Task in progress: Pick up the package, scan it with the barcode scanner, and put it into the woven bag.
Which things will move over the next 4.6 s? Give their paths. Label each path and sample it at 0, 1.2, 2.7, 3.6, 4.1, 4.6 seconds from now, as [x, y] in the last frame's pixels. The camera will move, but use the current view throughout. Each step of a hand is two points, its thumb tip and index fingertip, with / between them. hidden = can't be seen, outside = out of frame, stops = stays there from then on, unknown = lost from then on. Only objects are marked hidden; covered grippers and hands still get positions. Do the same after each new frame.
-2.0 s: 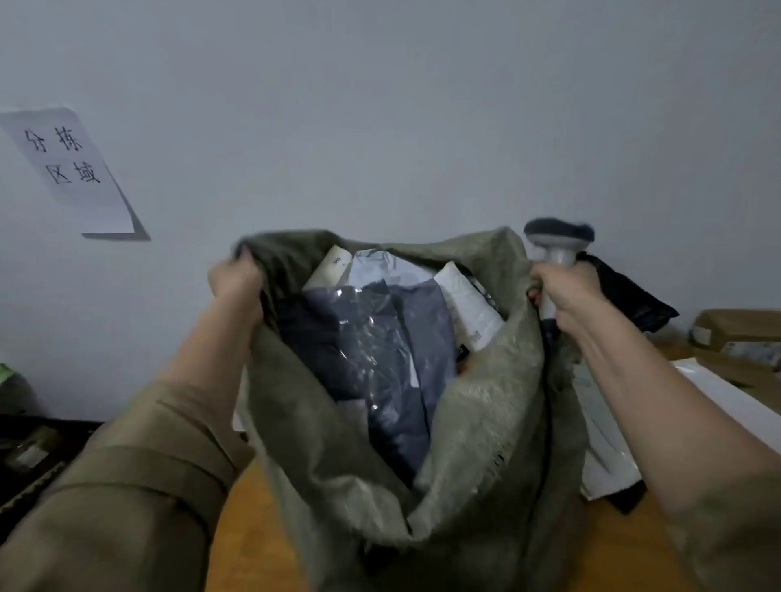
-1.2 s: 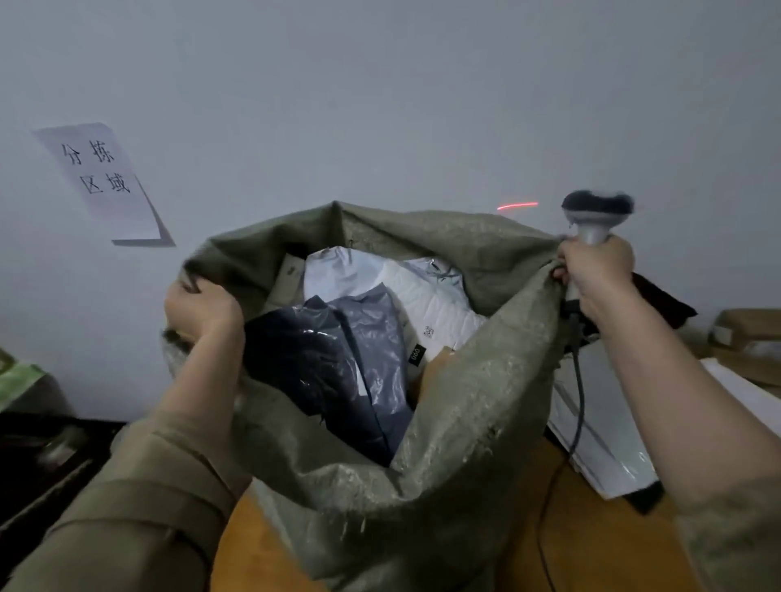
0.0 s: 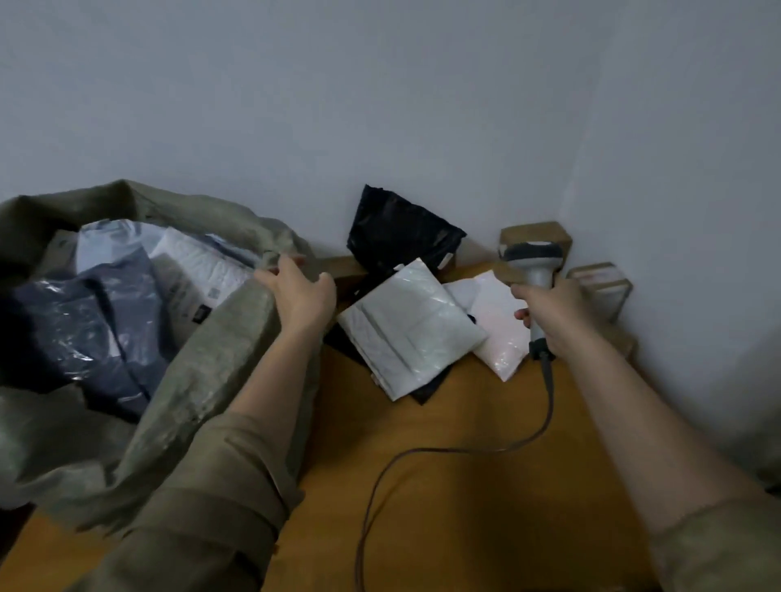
gray barcode scanner: [537, 283] [515, 324] [582, 330] [572, 380] [572, 387] [576, 376]
large white bubble mailer: [411, 328] [408, 324] [435, 333] [458, 480] [448, 463] [455, 416]
left hand: [318, 277]/[304, 262] [427, 387]/[418, 348] [424, 335]/[423, 348] [380, 497]/[390, 497] [395, 444]/[386, 438] [481, 474]/[484, 486]
right hand: [514, 285]/[522, 283] [500, 320]/[500, 323] [564, 329]/[568, 329] [549, 379]/[554, 381] [545, 379]/[547, 380] [551, 370]/[556, 372]

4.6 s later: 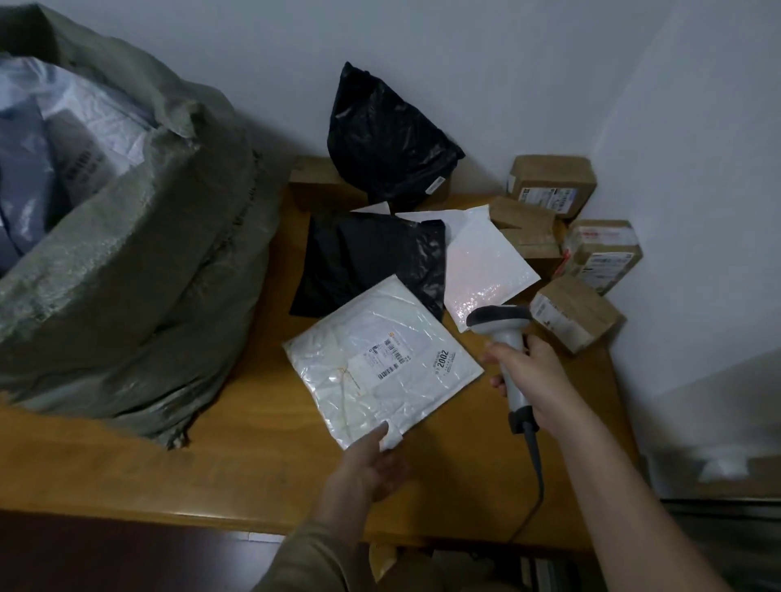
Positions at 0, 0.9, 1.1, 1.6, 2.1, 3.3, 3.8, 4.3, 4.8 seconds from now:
green woven sack: [128, 232] [128, 232] [128, 232] [128, 232] [128, 232] [128, 232] [128, 232] [128, 232] outside
gray barcode scanner: [510, 352] [506, 364] [504, 365] [465, 345] [488, 327] [554, 266] [390, 225] [231, 206] [236, 195]
large white bubble mailer: [383, 360] [390, 359] [402, 358] [397, 365] [401, 369] [428, 292] outside outside [118, 133]
left hand: [391, 424]/[390, 435] [417, 415]/[425, 427] [385, 407]/[384, 407] [361, 437]/[362, 399] [359, 423]/[360, 413] [369, 333]/[352, 313] outside outside [98, 218]/[100, 228]
right hand: [484, 339]/[490, 342] [479, 351]/[483, 353] [480, 345]/[482, 351] [454, 313]/[444, 342] [472, 284]/[464, 321] [531, 220]/[513, 244] [355, 169]/[347, 196] [186, 152]/[202, 175] [192, 145]/[208, 168]

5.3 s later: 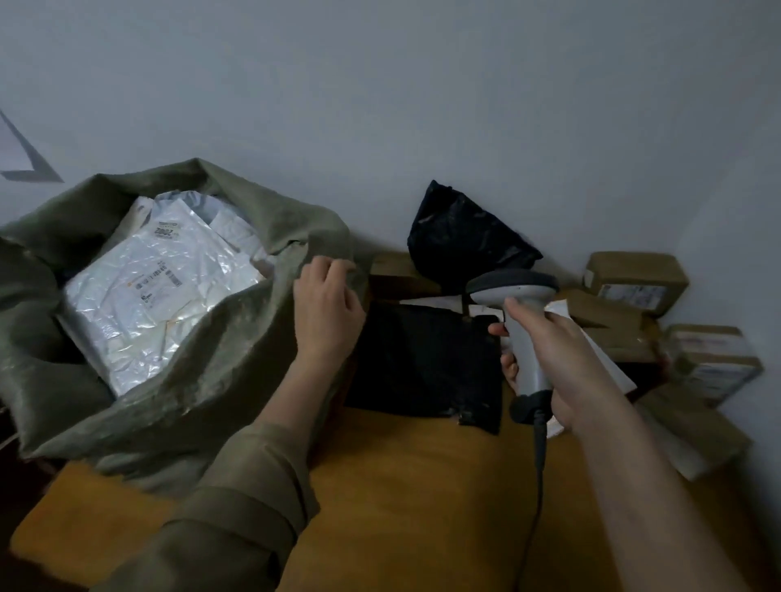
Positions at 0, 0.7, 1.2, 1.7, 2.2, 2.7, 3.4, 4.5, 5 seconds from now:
gray barcode scanner: [522, 332] [557, 385] [566, 369] [571, 384] [563, 420] [567, 428] [524, 448] [537, 412] [557, 387]
flat black plastic mailer: [427, 363] [429, 366] [425, 408] [423, 445] [429, 480] [452, 460] [426, 456] [429, 452] [452, 437]
left hand: [340, 288]/[346, 270] [428, 432]/[435, 391] [448, 411]/[449, 415] [385, 413]/[401, 419] [410, 520]/[408, 450] [449, 484]/[427, 459] [443, 503]/[420, 484] [401, 502]/[395, 502] [414, 472]/[411, 479]
right hand: [500, 295]/[494, 313] [538, 364]/[538, 377] [549, 351]/[547, 361] [554, 366]/[553, 372] [541, 402]/[541, 408] [545, 411]/[545, 415] [506, 424]/[502, 437] [518, 375]/[508, 403] [543, 348]/[525, 367]

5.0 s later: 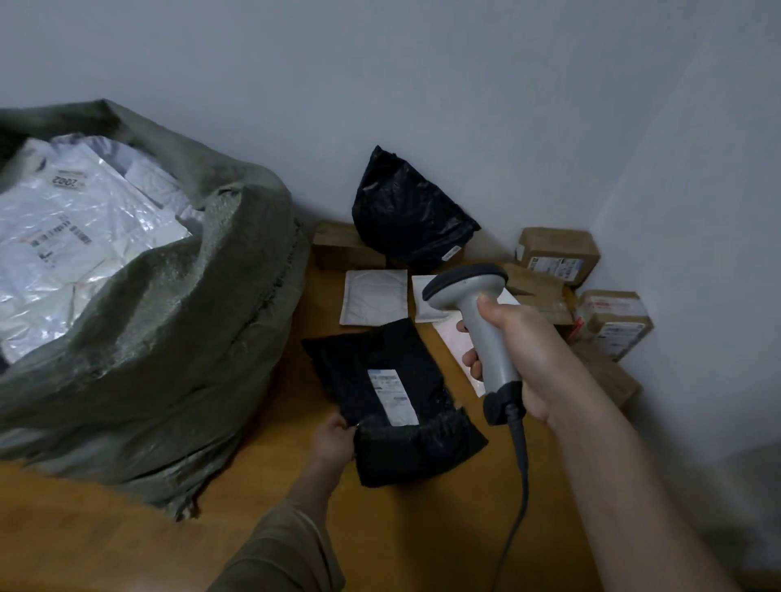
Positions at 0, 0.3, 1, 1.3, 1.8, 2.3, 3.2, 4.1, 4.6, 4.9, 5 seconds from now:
gray barcode scanner: [486, 330] [474, 273] [323, 274] [303, 280] [404, 297] [505, 285] [465, 314] [425, 375] [419, 407] [413, 397] [418, 389]
flat black plastic mailer: [393, 400] [395, 274] [61, 249] [90, 251] [55, 246] stops
small white padded envelope: [375, 297] [375, 297] [375, 297] [375, 297] [375, 297] [375, 297] [372, 349] [333, 414] [349, 425] [361, 415] [361, 413]
left hand: [355, 430]/[352, 435] [348, 312]/[356, 312] [46, 318]/[52, 296] [22, 325]/outside [179, 242]/[167, 207] [378, 306]/[385, 284] [384, 364]/[383, 349] [318, 440]/[317, 432] [336, 461]/[320, 432] [366, 469]/[349, 431] [363, 462]/[328, 438]
right hand: [474, 293]/[458, 314] [461, 235]/[440, 259] [298, 240]/[292, 254] [278, 246]/[273, 260] [388, 267]/[380, 282] [494, 266]/[491, 274] [455, 301]/[451, 310] [411, 355]/[408, 371] [411, 382]/[401, 405] [400, 372]/[395, 394] [404, 365]/[398, 390]

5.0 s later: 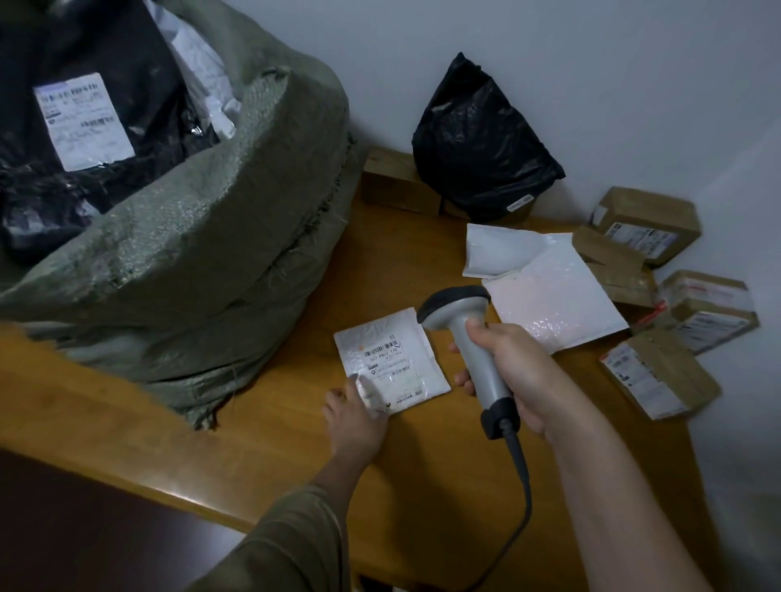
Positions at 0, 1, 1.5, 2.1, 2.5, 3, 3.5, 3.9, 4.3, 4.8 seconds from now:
gray barcode scanner: [473, 348] [526, 322] [487, 186] [474, 195] [520, 207] [584, 238] [630, 291] [599, 304] [581, 300] [597, 317]
small white padded envelope: [390, 361] [394, 362] [300, 136] [170, 115] [100, 121] [157, 140] stops
pinkish-white bubble mailer: [553, 297] [553, 297] [553, 297] [553, 297] [553, 297] [553, 297] [550, 291] [528, 305] [487, 340] [455, 364]
left hand: [388, 412]/[354, 380] [383, 396]/[375, 395] [249, 183]/[264, 185] [150, 139]/[95, 133] [188, 143]/[193, 142] [398, 164]/[407, 152] [547, 350]/[535, 294] [522, 361]/[516, 313] [458, 394]/[462, 345] [406, 394]/[413, 396]
right hand: [462, 317]/[448, 345] [511, 274]/[483, 309] [494, 134]/[451, 151] [476, 152]/[440, 170] [526, 167]/[483, 190] [592, 205]/[553, 227] [634, 267]/[609, 280] [604, 282]/[579, 297] [585, 277]/[561, 292] [602, 287]/[573, 305]

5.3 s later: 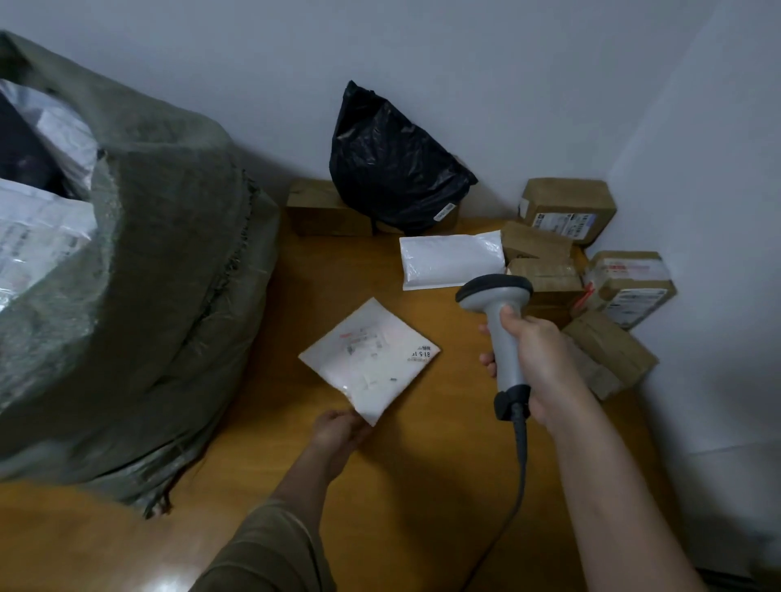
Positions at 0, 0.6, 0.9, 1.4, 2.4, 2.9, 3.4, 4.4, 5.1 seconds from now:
gray barcode scanner: [504, 333] [466, 335] [448, 334] [457, 333] [519, 341] [508, 329] [463, 311] [259, 300] [545, 274]
pinkish-white bubble mailer: [370, 356] [384, 361] [395, 368] [393, 373] [397, 373] [400, 358] [355, 319] outside hidden
left hand: [367, 420]/[368, 417] [377, 437]/[383, 392] [381, 443]/[393, 400] [382, 446]/[396, 402] [399, 423]/[380, 433] [390, 414]/[385, 406] [350, 391]/[346, 378] [25, 314]/outside [413, 290]/[413, 275]
right hand: [498, 304]/[480, 326] [458, 302]/[444, 326] [439, 299]/[430, 327] [449, 291]/[440, 321] [514, 289]/[491, 324] [499, 277]/[478, 314] [452, 242]/[429, 283] [269, 242]/[211, 272] [557, 243]/[525, 257]

